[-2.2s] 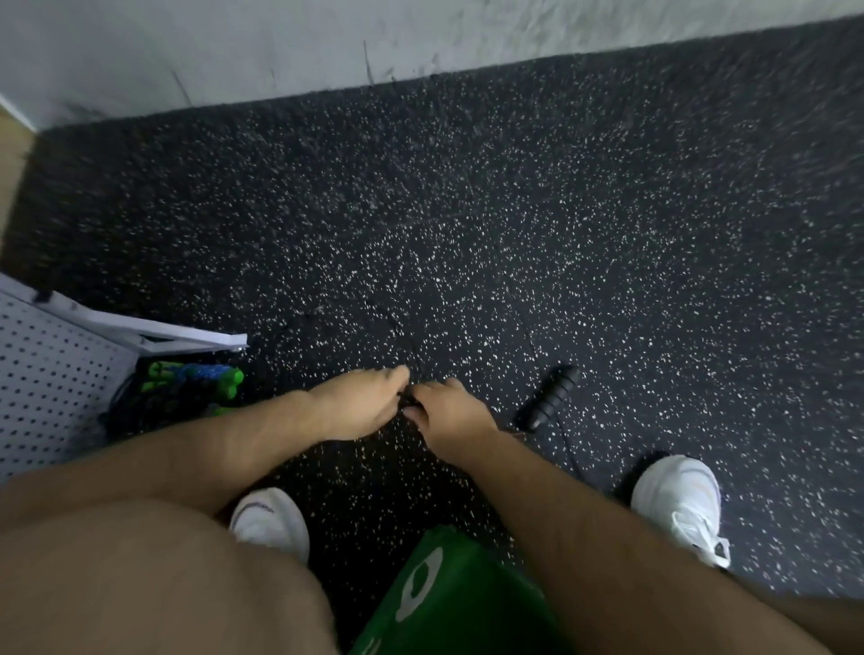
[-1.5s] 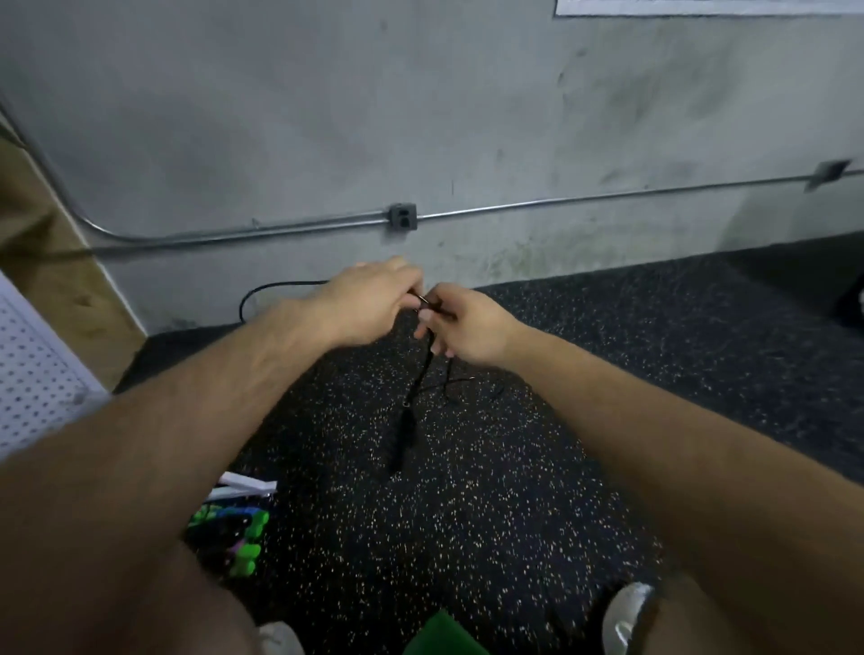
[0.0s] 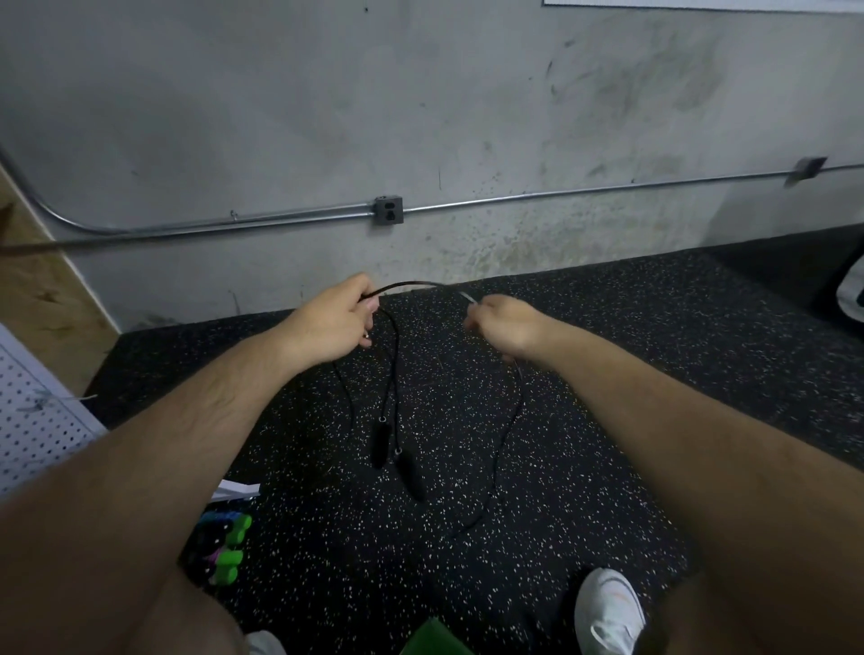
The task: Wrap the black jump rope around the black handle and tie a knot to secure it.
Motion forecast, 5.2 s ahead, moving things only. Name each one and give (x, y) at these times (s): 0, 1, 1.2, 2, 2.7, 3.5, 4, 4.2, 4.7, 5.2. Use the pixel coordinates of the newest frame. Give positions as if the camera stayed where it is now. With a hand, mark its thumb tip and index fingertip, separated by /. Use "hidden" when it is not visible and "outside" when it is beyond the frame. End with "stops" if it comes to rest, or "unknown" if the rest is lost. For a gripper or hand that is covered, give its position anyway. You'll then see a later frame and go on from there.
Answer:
black jump rope with foam handles: (386, 446) (431, 494) (449, 500) (446, 492) (421, 473) (403, 476) (398, 427) (385, 425) (426, 392) (441, 375)
left hand: (375, 297)/(374, 311) (416, 321)/(414, 334) (414, 327)/(413, 336) (432, 311)/(440, 327) (415, 329)/(427, 338) (423, 318)/(427, 327) (433, 319)/(439, 319) (420, 323)/(429, 331) (429, 320)/(436, 328) (441, 328)/(439, 330)
right hand: (470, 304)/(470, 322) (423, 353)/(418, 359) (436, 353)/(426, 353) (421, 313)/(410, 343) (440, 277)/(455, 319) (412, 285)/(416, 301) (419, 266)/(420, 274) (433, 243)/(431, 254) (424, 279)/(429, 290) (424, 273)/(428, 287)

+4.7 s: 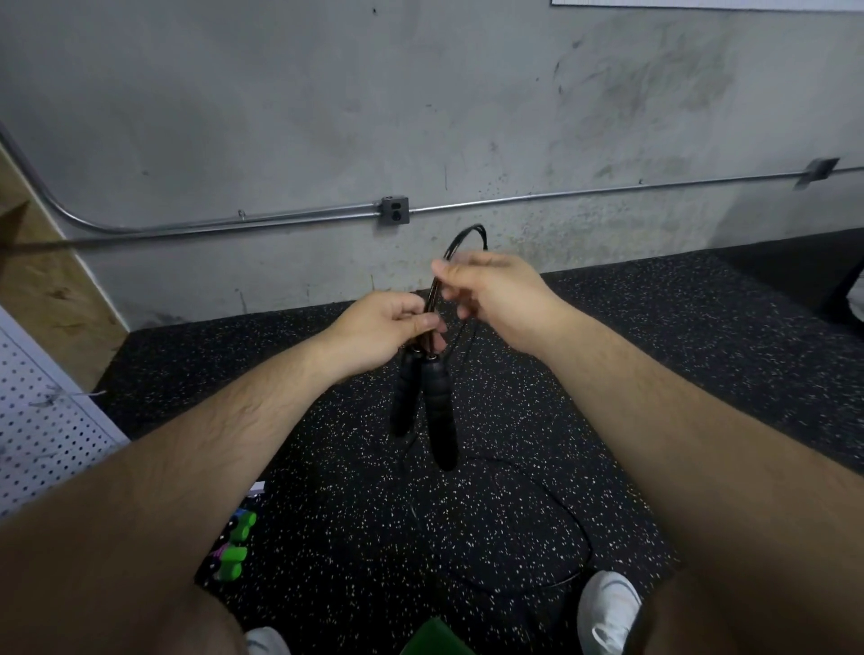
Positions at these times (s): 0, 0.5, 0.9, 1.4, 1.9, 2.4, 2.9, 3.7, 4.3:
black jump rope with foam handles: (431, 392) (446, 375) (407, 340) (408, 348) (405, 346) (397, 348) (392, 323) (350, 304) (381, 353)
left hand: (434, 319)/(441, 328) (446, 327)/(443, 330) (408, 290)/(409, 306) (384, 354)/(396, 298) (382, 369)/(386, 304) (402, 365)/(408, 298) (386, 342)/(404, 299) (347, 317)/(356, 275) (364, 370)/(390, 336)
right hand: (429, 279)/(434, 290) (430, 273)/(433, 287) (373, 385)/(443, 312) (428, 385)/(427, 313) (432, 369)/(422, 315) (423, 360)/(417, 308) (392, 365)/(414, 326) (351, 375)/(356, 392) (422, 344)/(438, 360)

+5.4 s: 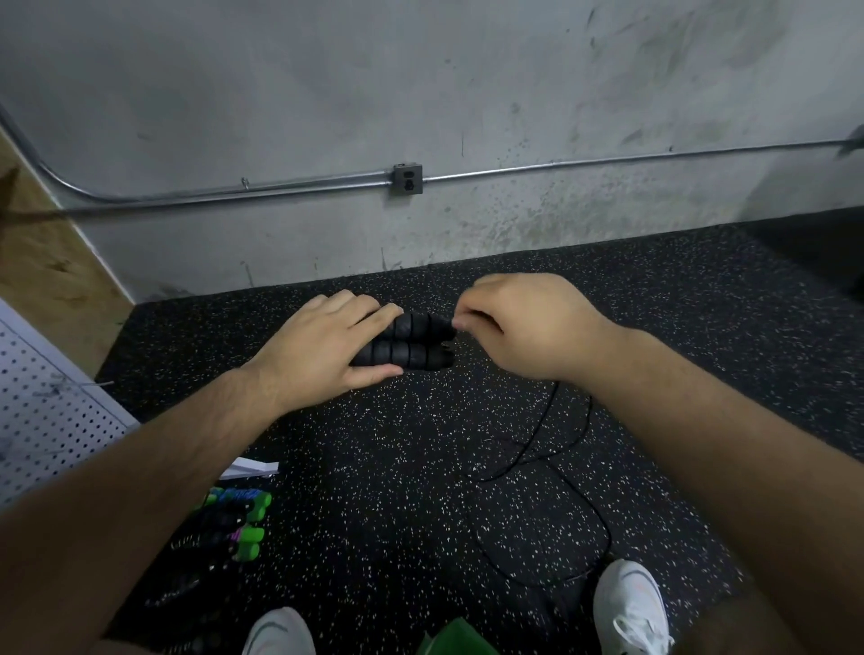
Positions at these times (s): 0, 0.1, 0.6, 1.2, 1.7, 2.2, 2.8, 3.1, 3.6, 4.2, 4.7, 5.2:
black jump rope with foam handles: (405, 343) (412, 352) (429, 321) (385, 315) (441, 371) (447, 330) (402, 314) (421, 356) (469, 377) (430, 303) (407, 332) (467, 389)
left hand: (396, 368)/(391, 308) (404, 377)/(400, 314) (423, 346)/(403, 274) (378, 340)/(368, 281) (435, 395)/(441, 323) (447, 360)/(432, 281) (394, 342)/(384, 279) (413, 378)/(412, 318) (465, 406)/(468, 325) (419, 336)/(410, 266) (390, 359)/(400, 292) (452, 417)/(467, 344)
right hand: (458, 309)/(461, 321) (458, 299)/(456, 308) (445, 331)/(435, 348) (433, 352)/(454, 372) (477, 320)/(477, 320) (464, 340)/(451, 353) (429, 389)/(454, 417) (465, 323)/(465, 332) (492, 316)/(473, 304) (428, 369)/(423, 394) (447, 345)/(452, 356) (483, 317)/(484, 321)

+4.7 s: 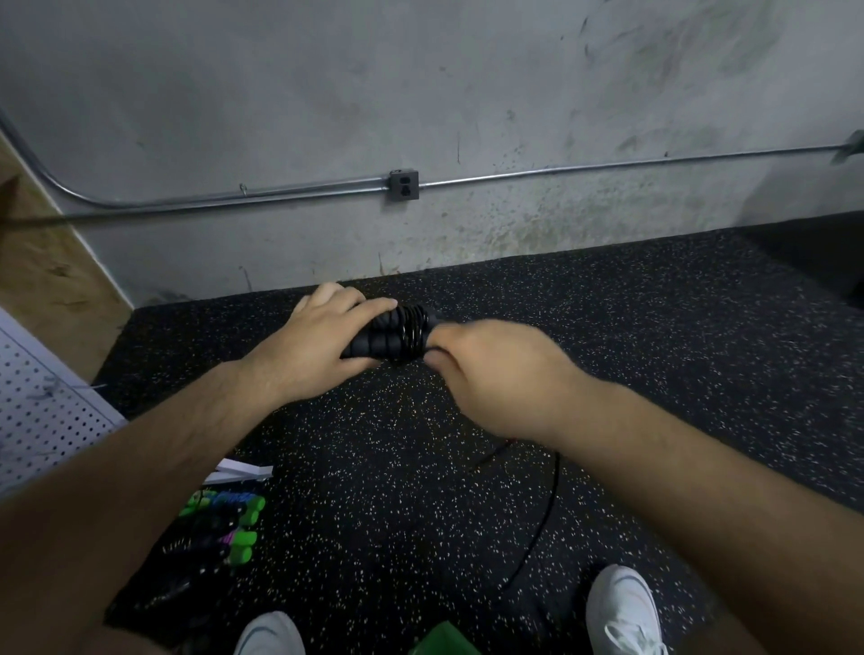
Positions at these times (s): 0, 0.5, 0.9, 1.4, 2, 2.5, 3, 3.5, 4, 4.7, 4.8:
black jump rope with foam handles: (391, 335) (449, 392) (445, 333) (418, 333) (458, 395) (458, 334) (397, 332) (447, 397) (470, 361) (429, 357) (432, 358)
left hand: (377, 362)/(387, 296) (434, 420)/(449, 347) (430, 373)/(428, 290) (395, 361)/(406, 291) (436, 423)/(455, 356) (431, 383)/(435, 306) (372, 359)/(380, 297) (411, 410)/(437, 347) (435, 397)/(442, 318) (400, 381)/(409, 313) (402, 385)/(417, 320)
right hand: (427, 348)/(433, 359) (465, 320)/(467, 324) (445, 367)/(445, 401) (412, 410)/(436, 434) (474, 326)/(469, 336) (443, 370)/(441, 405) (414, 406)/(438, 435) (467, 309)/(466, 315) (457, 395)/(464, 419) (401, 451)/(425, 484) (416, 425)/(436, 450)

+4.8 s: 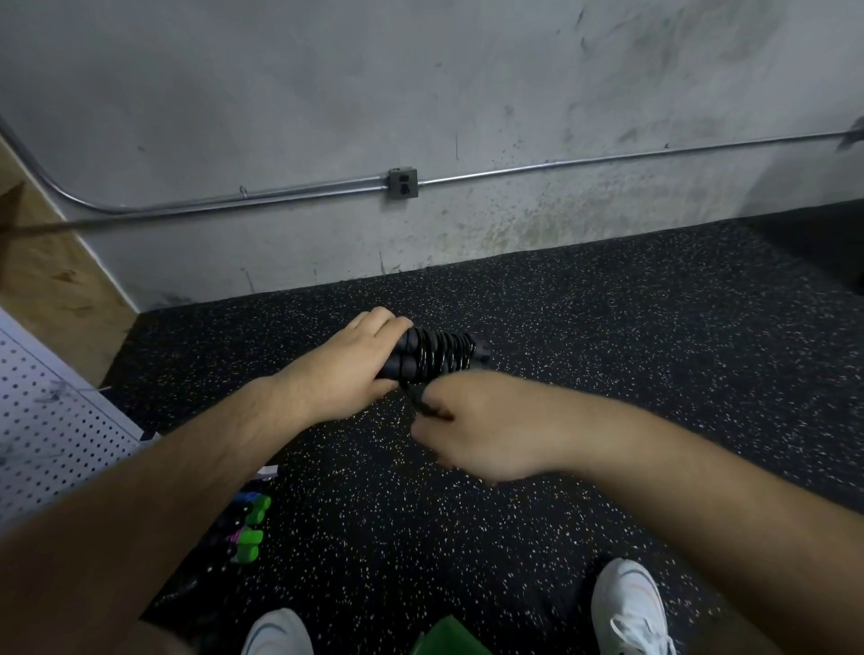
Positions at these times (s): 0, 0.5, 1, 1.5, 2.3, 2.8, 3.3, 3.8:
black jump rope with foam handles: (429, 354) (483, 392) (431, 259) (405, 269) (412, 269) (406, 271) (404, 277) (406, 282)
left hand: (401, 382)/(415, 317) (440, 408)/(460, 336) (431, 312)/(424, 278) (414, 302)/(414, 237) (403, 294)/(405, 235) (394, 287)/(398, 229) (389, 331)/(399, 244) (401, 336)/(405, 243)
right hand: (413, 421)/(433, 446) (478, 321)/(465, 320) (437, 324)/(433, 351) (422, 288)/(421, 286) (458, 297)/(453, 279) (456, 312)/(451, 306) (443, 327)/(442, 326) (449, 323)/(443, 317)

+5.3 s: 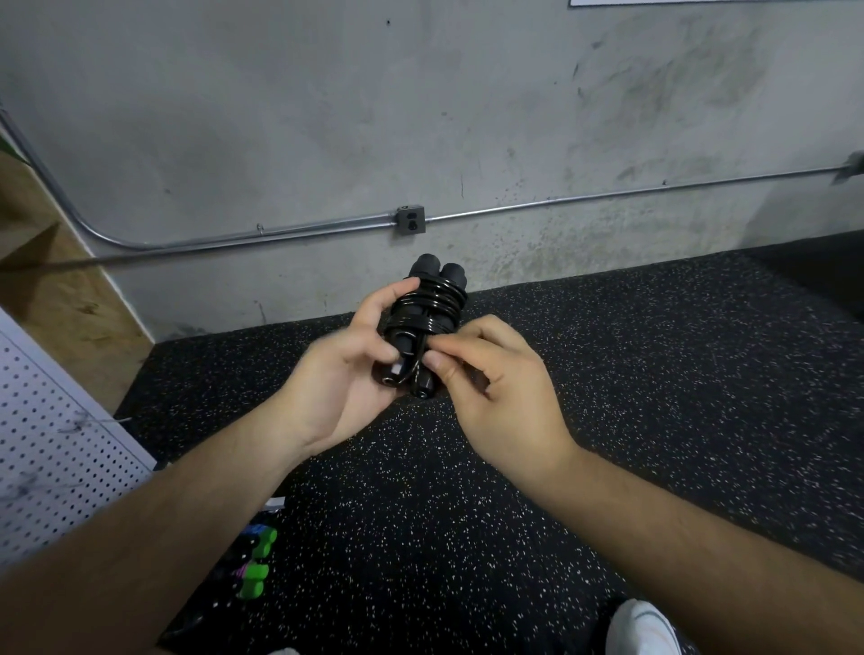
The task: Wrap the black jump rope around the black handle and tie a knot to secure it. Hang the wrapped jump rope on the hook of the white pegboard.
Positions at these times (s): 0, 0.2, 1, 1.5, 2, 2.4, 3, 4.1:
black jump rope with foam handles: (424, 319) (426, 318) (432, 310) (429, 313) (422, 353) (430, 329) (390, 325) outside
left hand: (402, 363)/(426, 287) (422, 365)/(419, 281) (410, 351)/(398, 304) (384, 329)/(389, 335) (392, 336)/(400, 342) (371, 319)/(382, 328) (341, 302)/(343, 291) outside
right hand: (438, 355)/(429, 336) (445, 360)/(436, 329) (447, 353)/(438, 330) (427, 360)/(423, 342) (392, 366)/(410, 320) (404, 373)/(409, 324) (383, 334)/(386, 283) outside

